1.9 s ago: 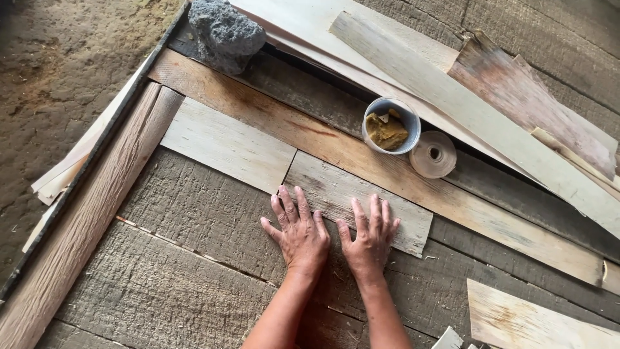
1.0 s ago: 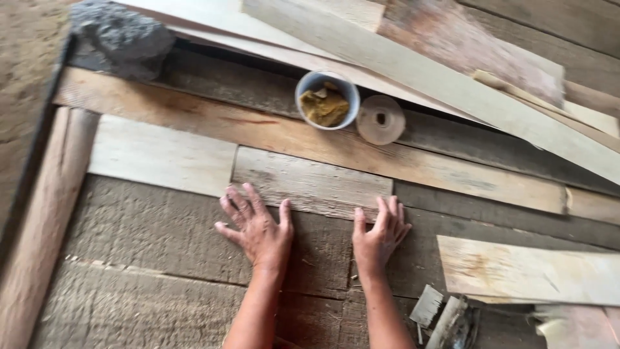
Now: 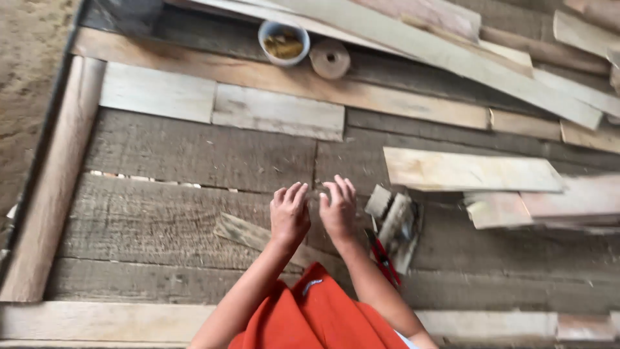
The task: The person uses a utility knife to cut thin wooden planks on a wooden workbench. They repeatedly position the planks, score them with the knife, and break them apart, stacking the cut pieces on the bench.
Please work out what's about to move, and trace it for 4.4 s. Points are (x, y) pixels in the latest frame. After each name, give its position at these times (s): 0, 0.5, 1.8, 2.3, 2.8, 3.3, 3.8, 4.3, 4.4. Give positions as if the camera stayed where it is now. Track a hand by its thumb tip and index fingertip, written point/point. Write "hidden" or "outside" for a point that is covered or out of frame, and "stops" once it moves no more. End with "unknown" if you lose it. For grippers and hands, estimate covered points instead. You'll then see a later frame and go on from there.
bundle of veneer scraps: (393, 223) (394, 227) (401, 229) (325, 233) (314, 235) (308, 228) (363, 227) (436, 263) (441, 264)
left hand: (304, 203)/(306, 185) (336, 268)/(338, 248) (402, 236)/(391, 223) (322, 232)/(316, 235) (308, 230)/(304, 231) (296, 230)/(292, 229) (357, 222)/(354, 227) (429, 257)/(398, 233) (431, 252)/(405, 231)
right hand: (323, 196)/(325, 186) (354, 218)/(362, 211) (400, 249)/(418, 210) (369, 231)/(370, 215) (351, 224)/(345, 215) (350, 227)/(347, 219) (380, 231)/(391, 208) (459, 246)/(457, 242) (463, 240)/(464, 235)

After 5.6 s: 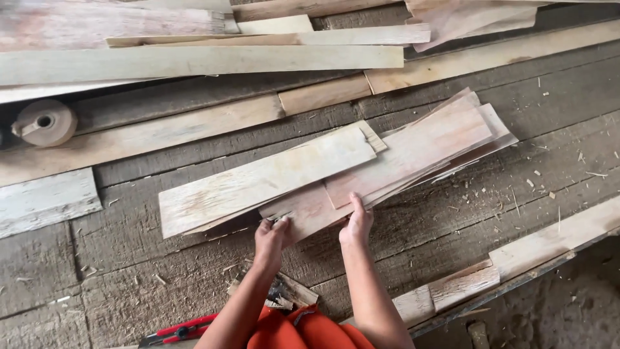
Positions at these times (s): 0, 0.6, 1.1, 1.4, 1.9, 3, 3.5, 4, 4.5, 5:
stack of pinkish veneer sheets: (392, 167) (404, 198) (414, 203) stops
pale veneer plank with brown streaks: (268, 180) (268, 180) (268, 180) (270, 199) (268, 188) (229, 210) (237, 208) (222, 158) (173, 195) (148, 193)
left hand: (284, 217)/(280, 219) (293, 249)/(289, 249) (280, 235)/(265, 228) (261, 224)/(254, 218) (252, 219)/(249, 214) (191, 240)/(200, 233) (186, 235)/(194, 232) (135, 230)/(124, 224) (170, 215)/(175, 214) (178, 208)/(180, 211)
right hand: (353, 195)/(362, 196) (364, 230)/(376, 234) (363, 236)/(381, 226) (304, 218)/(294, 194) (303, 206)/(294, 186) (305, 211)/(307, 215) (260, 219)/(268, 217) (253, 164)/(258, 164) (195, 185)/(202, 162) (189, 205)/(196, 211)

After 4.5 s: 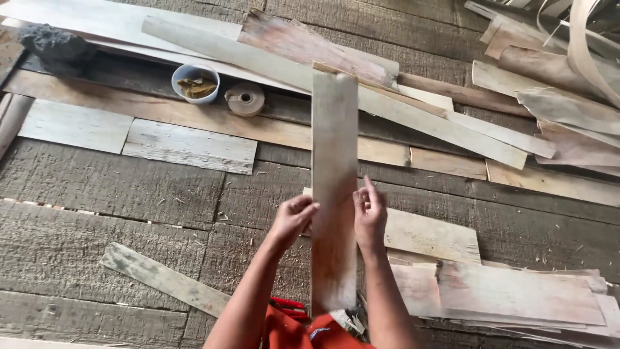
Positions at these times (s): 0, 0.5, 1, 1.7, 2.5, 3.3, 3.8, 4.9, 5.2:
pale veneer plank with brown streaks: (334, 192) (314, 182) (350, 174) (338, 170) stops
red utility knife: (287, 306) (287, 306) (287, 306) (287, 306) (287, 306) (287, 306) (274, 300) (336, 177) (336, 177)
left hand: (321, 206)/(321, 206) (326, 203)/(324, 206) (262, 185)/(258, 168) (265, 177)/(258, 162) (265, 175)/(259, 157) (267, 219)/(270, 199) (275, 251)/(284, 236) (276, 179)/(257, 160) (275, 177)/(256, 160)
right hand: (356, 192)/(366, 178) (342, 205)/(342, 212) (365, 188)/(372, 191) (366, 195)/(372, 191) (363, 190)/(375, 184) (312, 243)/(311, 235) (279, 313)/(279, 288) (336, 195)/(342, 173) (334, 198)/(341, 175)

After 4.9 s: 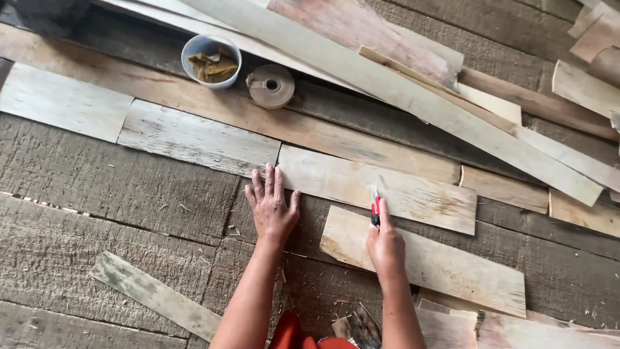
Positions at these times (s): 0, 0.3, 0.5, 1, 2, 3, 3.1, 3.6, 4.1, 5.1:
pale veneer plank with brown streaks: (376, 189) (376, 189) (376, 189) (376, 189) (376, 189) (376, 189) (376, 189) (376, 189) (376, 189) (354, 222)
red utility knife: (375, 207) (373, 207) (373, 208) (380, 208) (381, 208) (400, 219) (400, 218) (405, 225) (396, 217) (413, 230)
left hand: (298, 194)/(278, 170) (298, 193)/(277, 169) (296, 192)/(277, 169) (294, 192)/(276, 169) (275, 196)/(268, 167) (288, 192)/(282, 174) (289, 192)/(282, 174) (288, 192)/(275, 172) (286, 192)/(274, 174) (239, 193)/(237, 193)
right hand: (372, 230)/(381, 201) (368, 232)/(379, 203) (372, 232)/(380, 204) (378, 231)/(385, 203) (376, 234)/(387, 205) (395, 243)/(403, 214) (395, 242)/(404, 213) (402, 248)/(407, 220) (385, 229)/(396, 217) (408, 227)/(419, 217)

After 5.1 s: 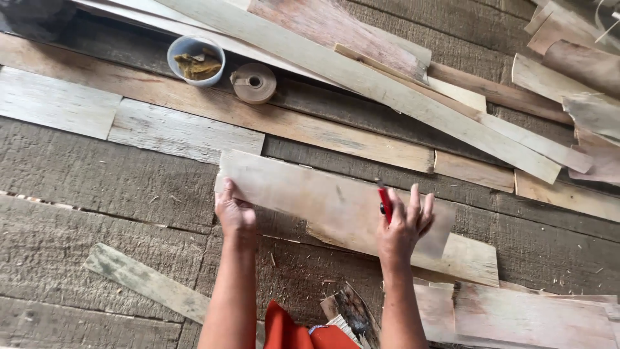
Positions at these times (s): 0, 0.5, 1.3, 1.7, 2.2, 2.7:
pale veneer plank with brown streaks: (334, 203) (237, 252) (109, 306) (117, 280) stops
red utility knife: (385, 203) (285, 244) (199, 294) (199, 261) (178, 325) (177, 323)
narrow grey stained wooden strip: (167, 289) (167, 289) (175, 301) (172, 267) (128, 291) (128, 293)
left hand: (225, 182)/(224, 183) (216, 249)/(211, 242) (77, 315)/(55, 300) (90, 306)/(62, 285) (142, 307)/(119, 286) (154, 335)/(129, 291)
right hand: (382, 203)/(392, 193) (281, 262)/(284, 252) (203, 314)/(215, 295) (198, 283)/(202, 269) (189, 346)/(188, 305) (189, 340)/(190, 301)

